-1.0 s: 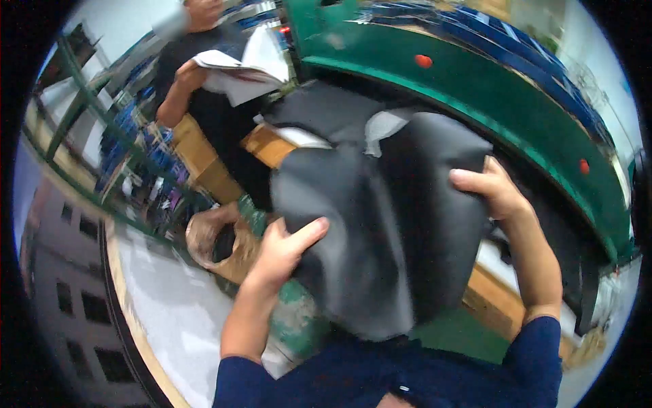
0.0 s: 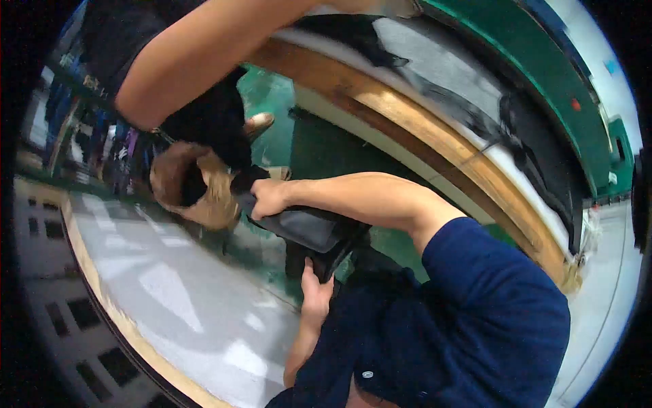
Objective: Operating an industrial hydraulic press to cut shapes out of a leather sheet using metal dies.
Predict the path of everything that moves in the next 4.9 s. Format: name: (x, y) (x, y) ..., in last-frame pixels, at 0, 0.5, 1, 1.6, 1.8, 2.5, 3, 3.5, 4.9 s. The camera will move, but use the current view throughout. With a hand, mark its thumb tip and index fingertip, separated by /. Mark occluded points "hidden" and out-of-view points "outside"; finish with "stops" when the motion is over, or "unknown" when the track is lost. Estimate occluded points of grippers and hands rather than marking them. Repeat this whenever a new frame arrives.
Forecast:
stack of black leather cutouts: (306, 226) (259, 281) (273, 266) (181, 227) (163, 201) (190, 140) (213, 118) (222, 76) outside
left hand: (305, 257)/(315, 250) (285, 296)/(292, 292) (258, 291)/(263, 289) (161, 235)/(165, 234) (142, 203)/(145, 200) (187, 116)/(192, 118) (215, 90)/(214, 93) (214, 66)/(213, 71) outside
right hand: (258, 218)/(260, 203) (226, 271)/(225, 255) (276, 230)/(279, 220) (194, 210)/(206, 194) (177, 185)/(189, 176) (205, 128)/(219, 124) (231, 113)/(245, 120) (236, 73)/(249, 81) outside

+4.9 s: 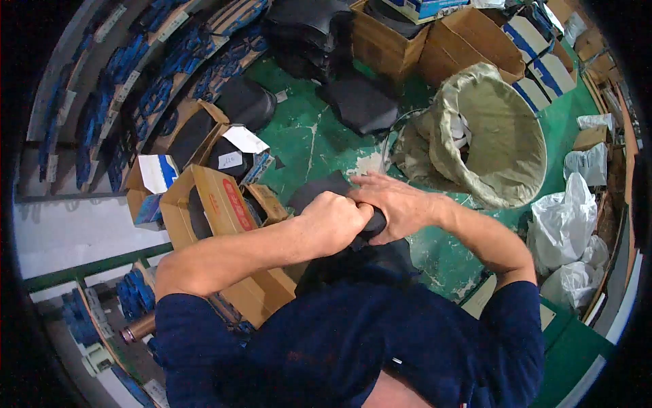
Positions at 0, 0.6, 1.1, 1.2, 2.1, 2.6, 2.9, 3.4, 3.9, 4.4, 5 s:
stack of black leather cutouts: (336, 204) (327, 107) (335, 64) (338, 63) (375, 104) (370, 111) (370, 111) (366, 106) (368, 105) (368, 108) (366, 103)
left hand: (352, 224)/(355, 215) (290, 104)/(303, 92) (312, 60)/(328, 55) (321, 57)/(335, 55) (385, 92)/(389, 95) (395, 104)/(393, 106) (395, 114)/(397, 116) (357, 87)/(359, 80) (348, 82)/(351, 79) (352, 83)/(356, 83) (350, 80)/(355, 70)
right hand: (376, 241)/(351, 202) (360, 139)/(351, 116) (348, 93)/(352, 77) (343, 89)/(351, 76) (385, 112)/(388, 114) (384, 123)/(384, 125) (385, 128)/(384, 130) (385, 128)/(383, 135) (382, 127)/(385, 133) (381, 132)/(382, 139) (371, 126)/(373, 137)

